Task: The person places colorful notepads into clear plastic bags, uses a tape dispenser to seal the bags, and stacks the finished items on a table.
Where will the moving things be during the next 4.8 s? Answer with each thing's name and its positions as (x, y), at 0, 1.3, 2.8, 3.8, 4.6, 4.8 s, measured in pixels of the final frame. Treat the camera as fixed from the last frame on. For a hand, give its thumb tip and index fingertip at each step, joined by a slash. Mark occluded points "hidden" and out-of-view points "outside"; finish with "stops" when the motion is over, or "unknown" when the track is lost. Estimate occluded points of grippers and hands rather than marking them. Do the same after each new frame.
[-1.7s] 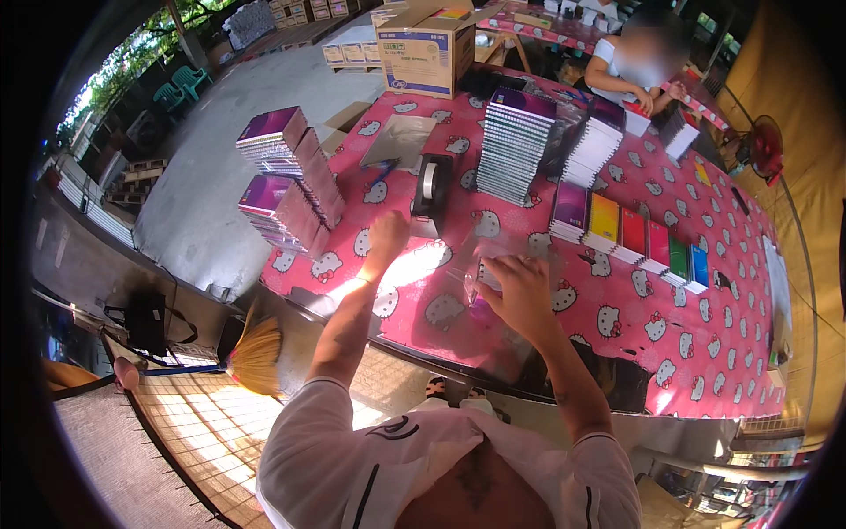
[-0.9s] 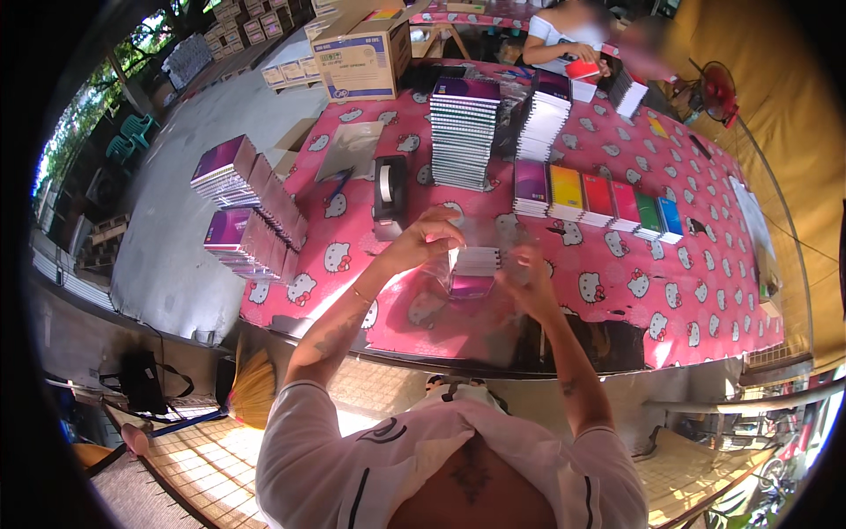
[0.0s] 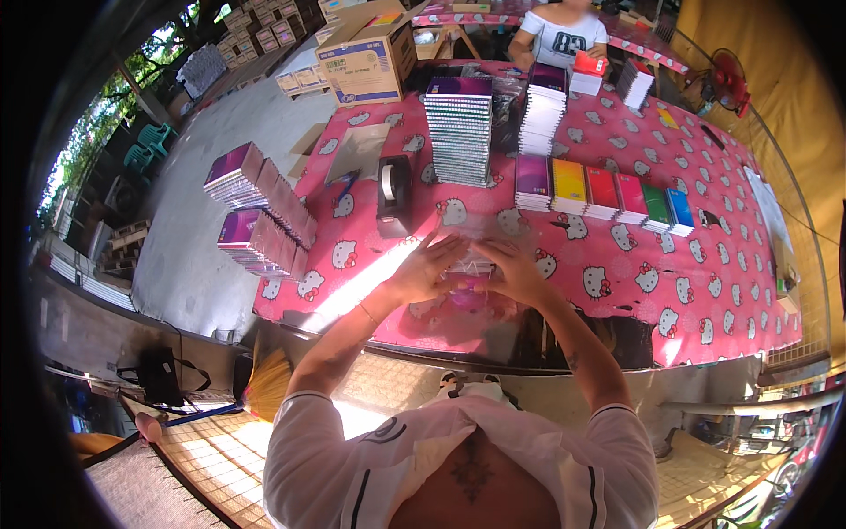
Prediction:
left hand: (457, 276)/(467, 250) (469, 258)/(462, 247) (456, 247)/(460, 251) (419, 231)/(423, 221) (391, 233)/(392, 228) (443, 262)/(448, 252)
right hand: (480, 272)/(477, 253) (477, 264)/(478, 239) (466, 258)/(476, 231) (515, 248)/(515, 232) (460, 286)/(464, 268) (458, 285)/(462, 268)

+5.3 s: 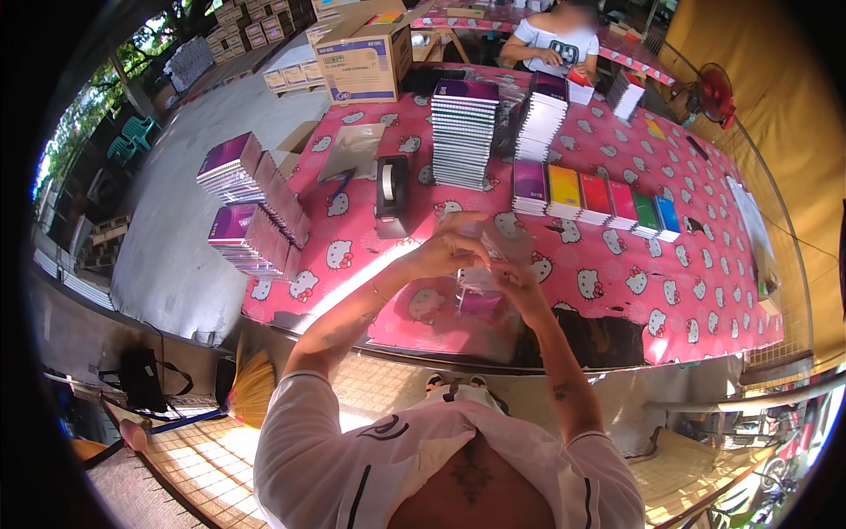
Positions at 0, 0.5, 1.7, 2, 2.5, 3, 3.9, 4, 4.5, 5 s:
plastic-wrapped notepad bundle with purple cover: (478, 286) (482, 286) (475, 284) (485, 283) (485, 285) (463, 277) (253, 206) stops
notepad stack with blue and purple outer covers: hidden hidden hidden hidden hidden hidden hidden hidden (676, 259) (603, 285)
green spiral notepad: (645, 210) (645, 210) (645, 210) (645, 210) (645, 210) (645, 210) (645, 210) (645, 210) (653, 215) (604, 243)
left hand: (477, 268)/(485, 266) (484, 266)/(485, 242) (386, 208)/(373, 204) (386, 217)/(388, 220) (481, 269)/(481, 258) (456, 299)/(440, 259) (331, 187)/(297, 182) (522, 197)/(507, 169) (648, 225)/(652, 215) (595, 268)/(607, 252)
right hand: (495, 279)/(491, 267) (486, 266)/(486, 238) (484, 276)/(488, 257) (495, 276)/(492, 264) (492, 279)/(501, 252) (510, 282)/(495, 249) (624, 275)/(635, 258) (646, 256)/(659, 237) (685, 280)/(685, 270) (610, 301)/(609, 287)

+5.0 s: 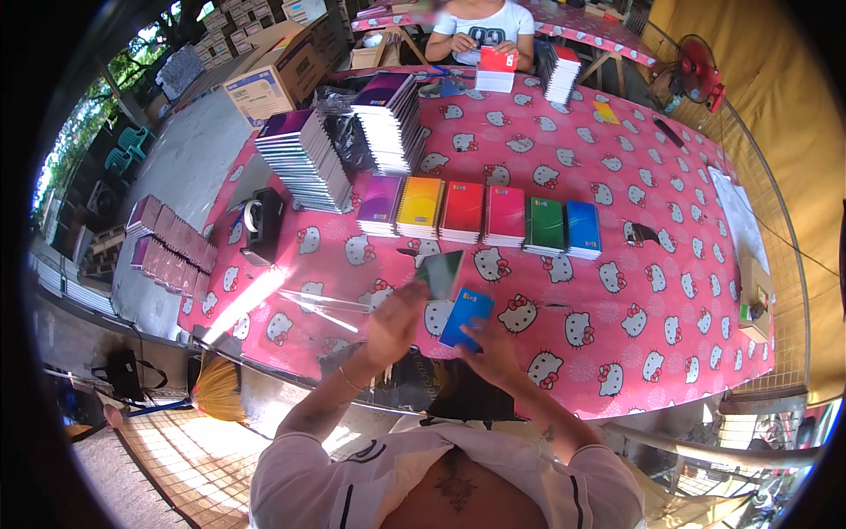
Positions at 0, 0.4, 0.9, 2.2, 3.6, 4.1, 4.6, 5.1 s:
notepad stack with blue and purple outer covers: (467, 319) (457, 327) (459, 326) (453, 324) (459, 321) (462, 336) (459, 339) (455, 328)
green spiral notepad: (439, 275) (454, 312) hidden hidden hidden hidden hidden hidden
yellow spiral notepad: (420, 202) (418, 200) (456, 314) hidden hidden hidden hidden hidden
purple spiral notepad: (381, 198) (381, 198) (381, 198) (381, 198) (375, 195) (473, 324) (466, 344) hidden
left hand: (417, 307)/(427, 290) (427, 231)/(430, 202) (448, 336)/(455, 319) (475, 239)/(474, 210) (382, 208)/(382, 199) (451, 330)/(458, 319) (387, 223)/(390, 204) (459, 276)/(448, 276)
right hand: (475, 338)/(472, 322) (473, 237)/(469, 216) (513, 268)/(511, 250) (587, 254)/(588, 239) (486, 329)/(492, 316) (493, 325)/(501, 314) (474, 340)/(498, 321) (482, 314)/(497, 304)

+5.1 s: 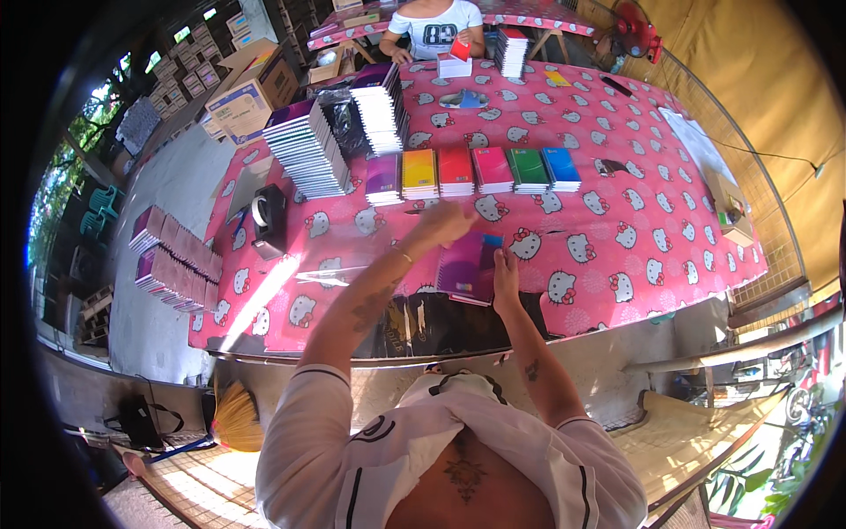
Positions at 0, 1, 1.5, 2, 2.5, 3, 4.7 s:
notepad stack with blue and purple outer covers: (471, 270) (454, 299) (460, 306) (413, 351) (358, 290) stops
clear plastic wrapping sheet: (341, 280) (341, 280) (341, 280) (341, 280) (341, 280) (341, 280) (358, 267)
left hand: (465, 217)/(454, 221) (452, 322)/(449, 279) (467, 331)/(457, 267) (389, 371)/(399, 335) (339, 290)/(346, 294) (348, 279)/(347, 285) (399, 266)/(385, 263)
right hand: (491, 253)/(500, 246) (438, 321)/(476, 276) (443, 319)/(466, 287) (436, 311)/(408, 321) (367, 279)/(374, 262) (369, 270)/(374, 266) (346, 320)/(342, 293)

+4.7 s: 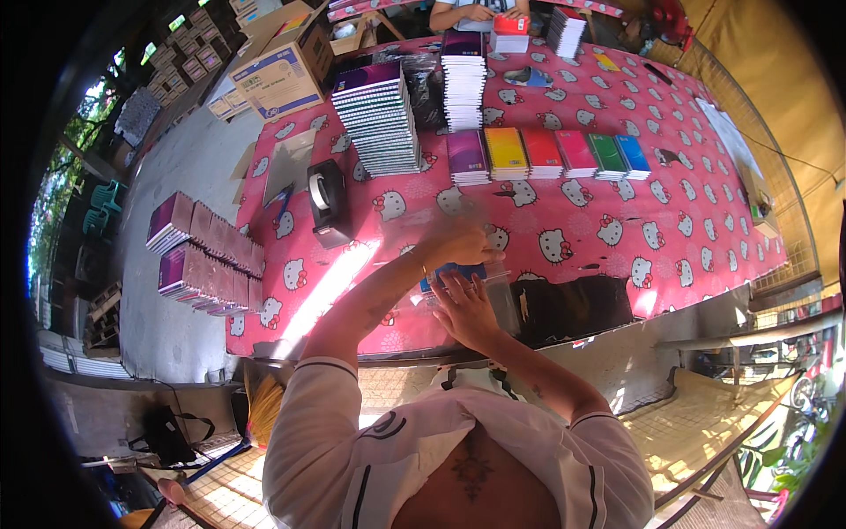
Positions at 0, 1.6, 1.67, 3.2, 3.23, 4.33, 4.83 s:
clear plastic wrapping sheet: (456, 254) (448, 272) (442, 275) (440, 273) (443, 272) (448, 268) (451, 272)
left hand: (500, 252)/(477, 248) (441, 269)/(442, 255) (443, 277)/(442, 256) (345, 269)/(329, 252) (335, 257)/(321, 243) (448, 271)/(436, 277) (460, 295)/(456, 282)
right hand: (439, 313)/(436, 283) (453, 284)/(446, 258) (463, 263)/(458, 237) (468, 293)/(463, 273) (469, 293)/(464, 273) (463, 297)/(460, 281) (454, 258)/(450, 240)

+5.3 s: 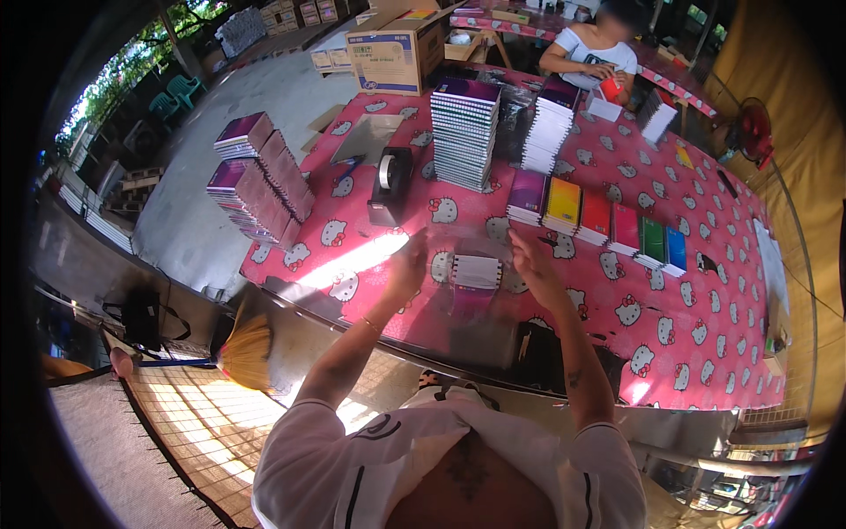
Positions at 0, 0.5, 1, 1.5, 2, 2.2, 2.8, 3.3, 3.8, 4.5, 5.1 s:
left hand: (424, 249)/(424, 228) (376, 217)/(378, 217) (446, 262)/(461, 254) (452, 265)/(460, 260) (453, 265)/(460, 261) (451, 263)/(460, 259) (475, 272)/(490, 255) (462, 263)/(472, 246) (462, 280)/(470, 265) (378, 203)/(362, 193) (406, 215)/(399, 217)
right hand: (514, 257)/(508, 250) (452, 283)/(459, 265) (444, 281)/(450, 266) (483, 259)/(492, 248) (498, 251)/(501, 245) (522, 245)/(531, 232) (475, 311)/(474, 280) (473, 260)/(476, 236) (482, 288)/(486, 275) (479, 266)/(491, 245) (483, 269)/(493, 250)

